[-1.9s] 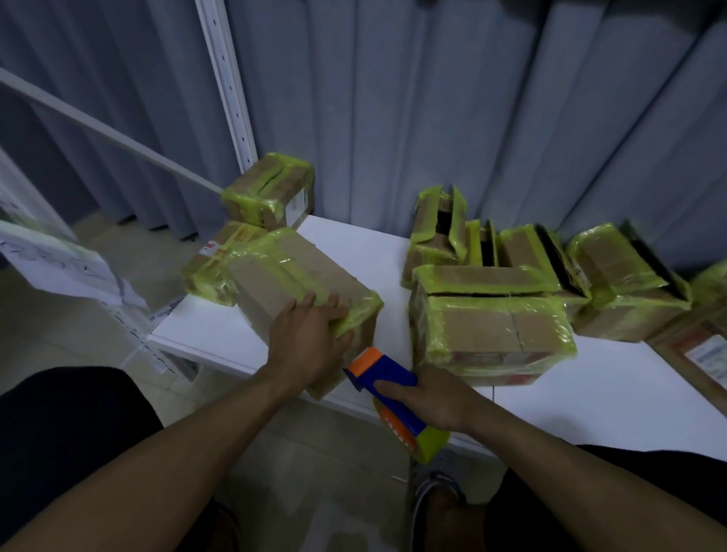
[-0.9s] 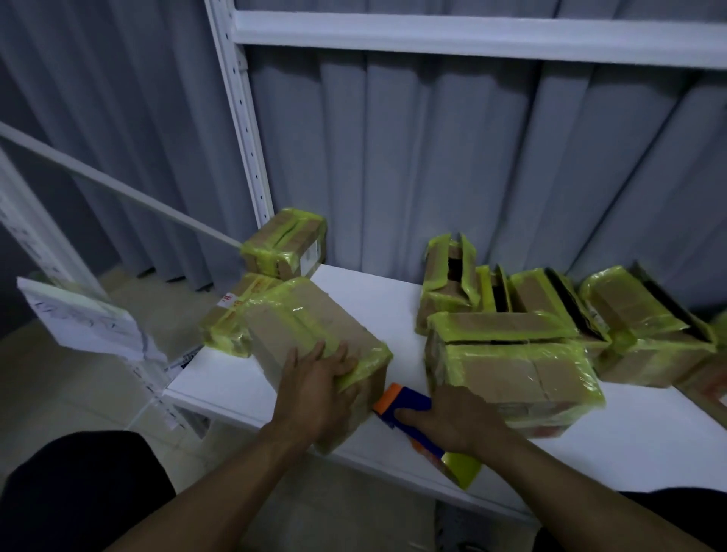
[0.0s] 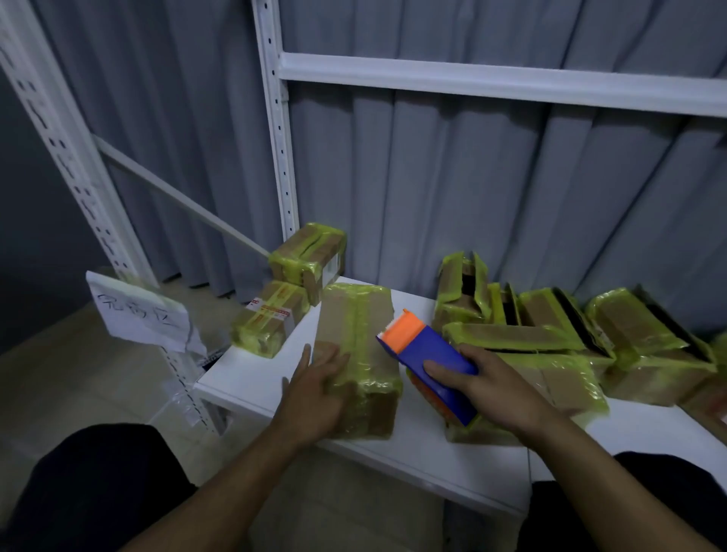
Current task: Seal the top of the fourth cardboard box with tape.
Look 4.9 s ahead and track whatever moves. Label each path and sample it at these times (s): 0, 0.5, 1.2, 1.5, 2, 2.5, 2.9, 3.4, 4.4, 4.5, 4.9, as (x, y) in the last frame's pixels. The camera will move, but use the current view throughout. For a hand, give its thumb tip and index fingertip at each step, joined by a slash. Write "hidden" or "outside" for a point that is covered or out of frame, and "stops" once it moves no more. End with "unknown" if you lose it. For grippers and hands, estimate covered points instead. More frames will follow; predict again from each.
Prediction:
blue and orange tape dispenser: (432, 364) (402, 409) (399, 417) (378, 416) (366, 396) (346, 385) (345, 378) (349, 378) (365, 376) (376, 371) (384, 376)
long cardboard box with yellow tape: (358, 355) (354, 348) (354, 348) (354, 348) (354, 348) (354, 348) (354, 348) (354, 348) (365, 343) stops
left hand: (359, 377)/(353, 349) (345, 387)/(359, 387) (340, 393)/(347, 402) (317, 390)/(324, 400) (281, 372)/(285, 379) (285, 374)/(290, 381) (310, 377)/(307, 371) (313, 382)/(315, 363) (328, 382)/(333, 358) stops
right hand: (425, 361)/(440, 372) (412, 417)/(412, 415) (402, 423)/(410, 423) (382, 426)/(397, 422) (367, 405)/(397, 402) (332, 384)/(377, 372) (332, 379)/(374, 364) (336, 379)/(380, 368) (353, 377)/(394, 364) (363, 372)/(408, 365) (370, 378)/(412, 364)

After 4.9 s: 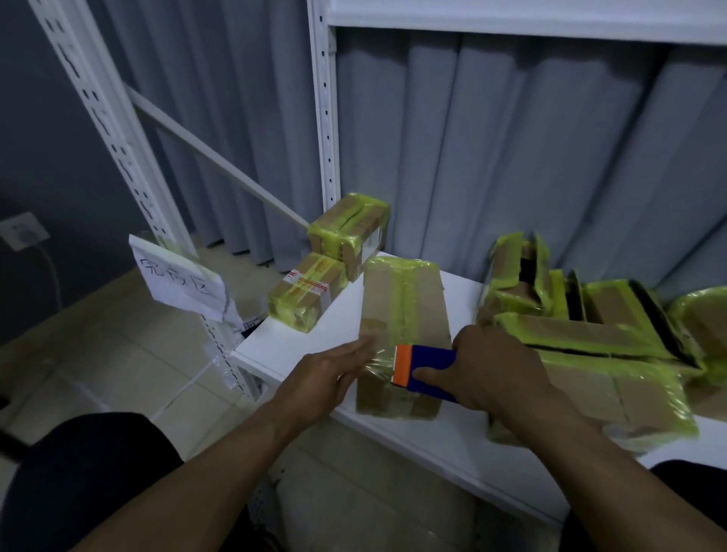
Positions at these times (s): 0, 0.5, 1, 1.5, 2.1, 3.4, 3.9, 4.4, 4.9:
blue and orange tape dispenser: (428, 370) (427, 369) (448, 378) (449, 378) (460, 392) (450, 397) (441, 390) (435, 384) (449, 377)
long cardboard box with yellow tape: (402, 330) (403, 330) (393, 334) (394, 332) (397, 334) (390, 331) (384, 329) stops
left hand: (363, 373)/(377, 342) (385, 367)/(388, 347) (364, 365)/(369, 349) (401, 384)/(404, 366) (393, 382)/(397, 363) (409, 387)/(395, 358) (412, 381)/(395, 356) (407, 370)/(390, 357) (413, 376)/(379, 364)
right hand: (413, 371)/(462, 359) (414, 374)/(461, 361) (432, 381)/(480, 371) (434, 380)/(484, 380) (444, 392)/(492, 391) (435, 392)/(485, 404) (429, 384)/(471, 387) (425, 373)/(465, 370) (433, 367)/(476, 380)

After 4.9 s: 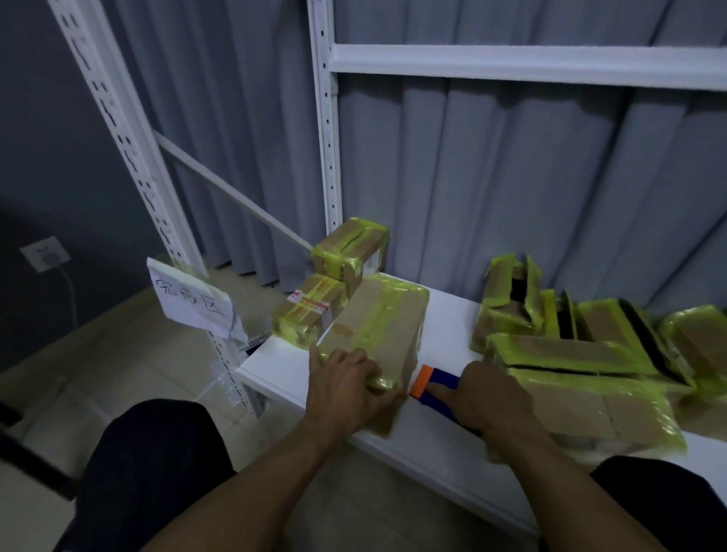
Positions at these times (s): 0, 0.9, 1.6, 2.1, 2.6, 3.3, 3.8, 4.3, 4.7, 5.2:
blue and orange tape dispenser: (440, 390) (461, 350) (449, 373) (419, 390) (411, 389) (397, 382) (378, 375) (379, 368) (382, 367) (388, 370)
long cardboard box with yellow tape: (375, 344) (380, 361) (385, 345) (382, 339) stops
left hand: (405, 388)/(374, 377) (393, 348)/(384, 334) (360, 392)/(370, 364) (344, 351)/(352, 360) (349, 367)/(353, 372) (303, 359)/(306, 360) (302, 364)/(306, 364) (337, 371)/(339, 374) (339, 370)/(338, 358) (341, 371)/(350, 354)
right hand: (425, 380)/(465, 393) (456, 321)/(486, 367) (434, 356)/(461, 385) (413, 409)/(427, 402) (405, 403)/(428, 407) (391, 398)/(427, 390) (363, 371)/(411, 373) (366, 366)/(411, 356) (367, 364)/(414, 355) (374, 367)/(418, 362)

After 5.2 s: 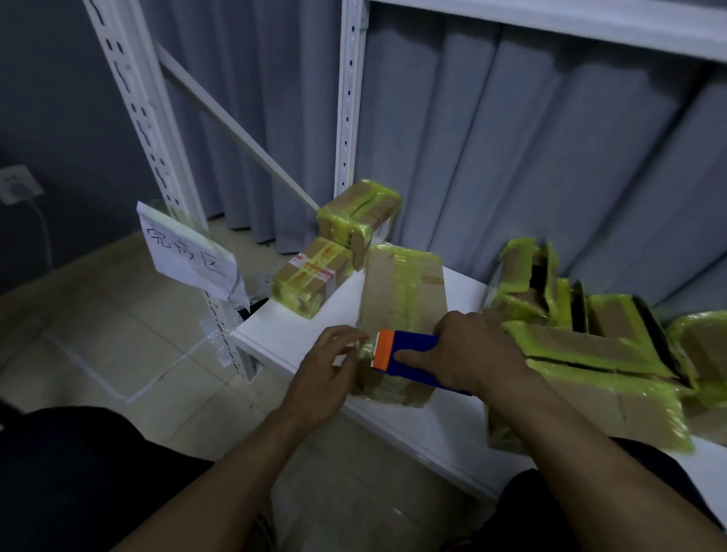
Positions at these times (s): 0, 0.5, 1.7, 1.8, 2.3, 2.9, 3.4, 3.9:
blue and orange tape dispenser: (410, 355) (418, 363) (442, 379) (457, 377) (444, 378) (466, 382) (467, 382) (463, 393)
left hand: (354, 349)/(365, 333) (368, 366)/(378, 347) (371, 367)/(381, 349) (368, 368)/(378, 350) (372, 375)/(386, 348) (368, 371)/(382, 352) (395, 373)/(408, 357) (376, 365)/(390, 351)
right hand: (395, 351)/(443, 349) (407, 361)/(448, 358) (432, 375)/(474, 378) (443, 374)/(490, 381) (431, 373)/(476, 376) (455, 379)/(499, 388) (450, 387)/(495, 391) (451, 404)/(489, 395)

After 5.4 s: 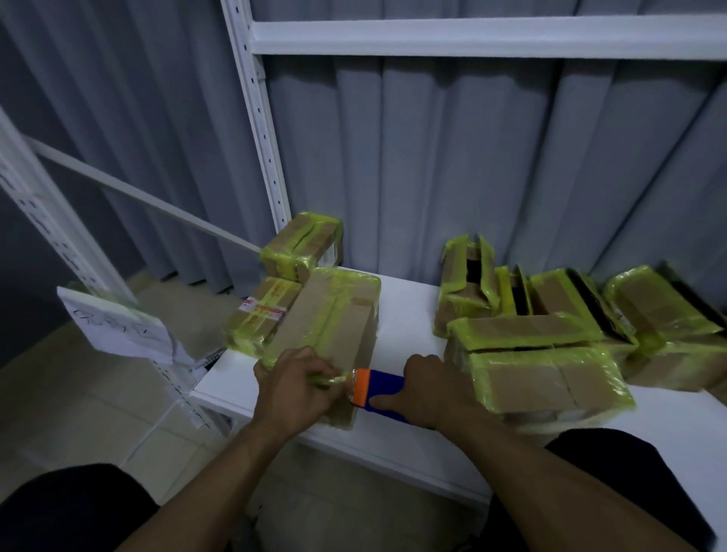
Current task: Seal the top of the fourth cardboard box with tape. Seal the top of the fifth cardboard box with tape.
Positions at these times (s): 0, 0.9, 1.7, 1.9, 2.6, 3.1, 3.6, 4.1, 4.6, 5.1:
blue and orange tape dispenser: (383, 392) (374, 380) (411, 342) (407, 311) (416, 271) (529, 298) (531, 307) (446, 302) (393, 311) (370, 337)
long cardboard box with yellow tape: (326, 338) (315, 334) (329, 328) (339, 307) (347, 261) stops
small cardboard box with yellow-taped flaps: (466, 281) (466, 281) (466, 281) (466, 281) (466, 281) (466, 271) (444, 290) (365, 355) (355, 379) (371, 398)
left hand: (350, 381)/(335, 374) (350, 376)/(340, 372) (348, 366)/(335, 350) (350, 338)/(338, 323) (355, 269)/(347, 264) (490, 292)/(466, 284) (425, 272)/(426, 283) (296, 342)/(316, 343) (342, 365)/(342, 340) (345, 390)/(355, 360)
right hand: (370, 400)/(412, 387) (364, 388)/(398, 379) (405, 346)/(429, 362) (403, 310)/(426, 327) (410, 263)/(427, 293) (512, 286)/(526, 315) (520, 294)/(533, 321) (435, 299)/(447, 318) (382, 300)/(396, 317) (354, 324)/(382, 345)

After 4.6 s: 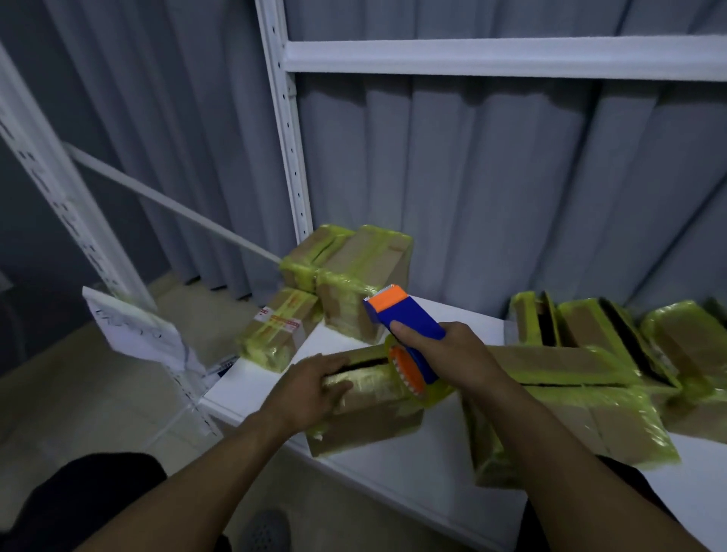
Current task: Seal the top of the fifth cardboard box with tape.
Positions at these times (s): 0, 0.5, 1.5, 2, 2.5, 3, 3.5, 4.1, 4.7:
blue and orange tape dispenser: (409, 333) (383, 359) (477, 365) (464, 357) (410, 383) (403, 378) (395, 380) (383, 378) (379, 383)
small cardboard box with yellow-taped flaps: (366, 401) (379, 423) (384, 422) (398, 430) (393, 437) (345, 439) stops
left hand: (353, 386)/(354, 360) (354, 413)/(367, 382) (362, 427)/(354, 380) (377, 432)/(365, 377) (347, 413)/(355, 383) (333, 356)/(347, 366) (333, 361)/(337, 372) (290, 359)/(290, 369) (300, 399)/(301, 407)
right hand: (398, 321)/(412, 340) (368, 344)/(395, 368) (461, 348)/(490, 382) (446, 341)/(494, 379) (390, 356)/(433, 390) (397, 363)/(415, 387) (385, 364)/(413, 391) (360, 359)/(411, 380) (346, 380)/(400, 372)

